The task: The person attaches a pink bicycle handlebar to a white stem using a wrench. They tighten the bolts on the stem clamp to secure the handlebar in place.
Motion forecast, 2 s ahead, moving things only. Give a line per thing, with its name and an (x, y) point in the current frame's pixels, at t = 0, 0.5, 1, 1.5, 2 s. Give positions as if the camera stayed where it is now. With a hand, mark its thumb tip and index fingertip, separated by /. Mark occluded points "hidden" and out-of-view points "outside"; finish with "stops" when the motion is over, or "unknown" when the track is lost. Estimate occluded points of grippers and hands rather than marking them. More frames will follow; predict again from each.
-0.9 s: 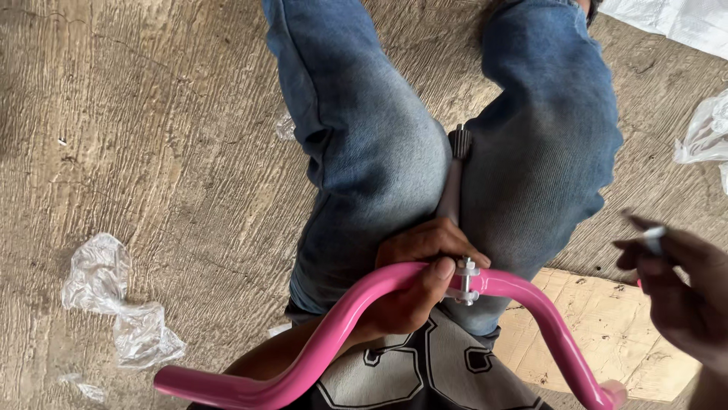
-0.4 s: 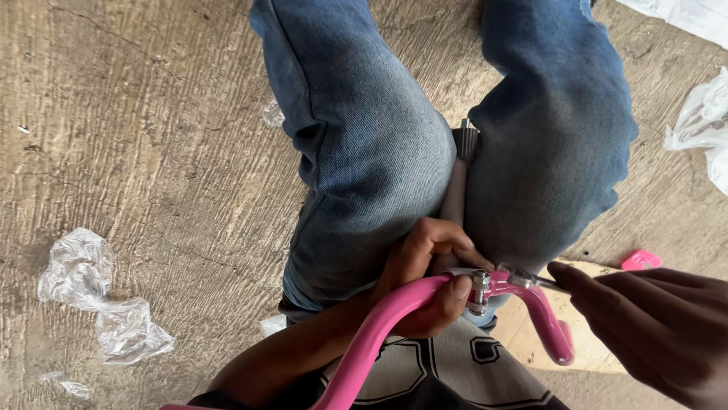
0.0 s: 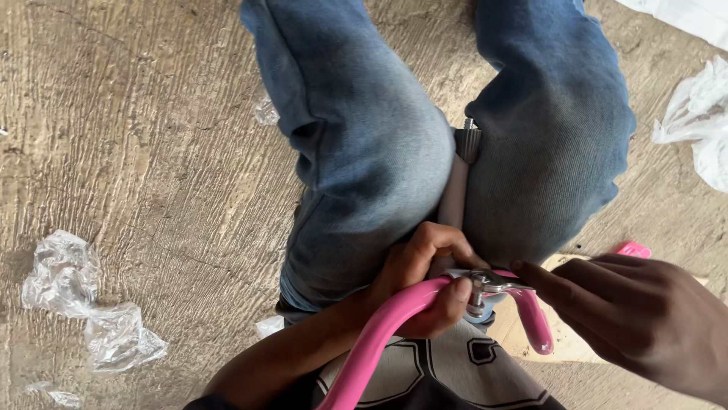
metal wrench: (512, 285) (525, 279) (500, 274) (517, 274) (510, 269)
right hand: (559, 314)/(524, 267) (586, 325)/(546, 267) (539, 301)/(510, 264) (583, 316)/(533, 261) (571, 304)/(524, 264)

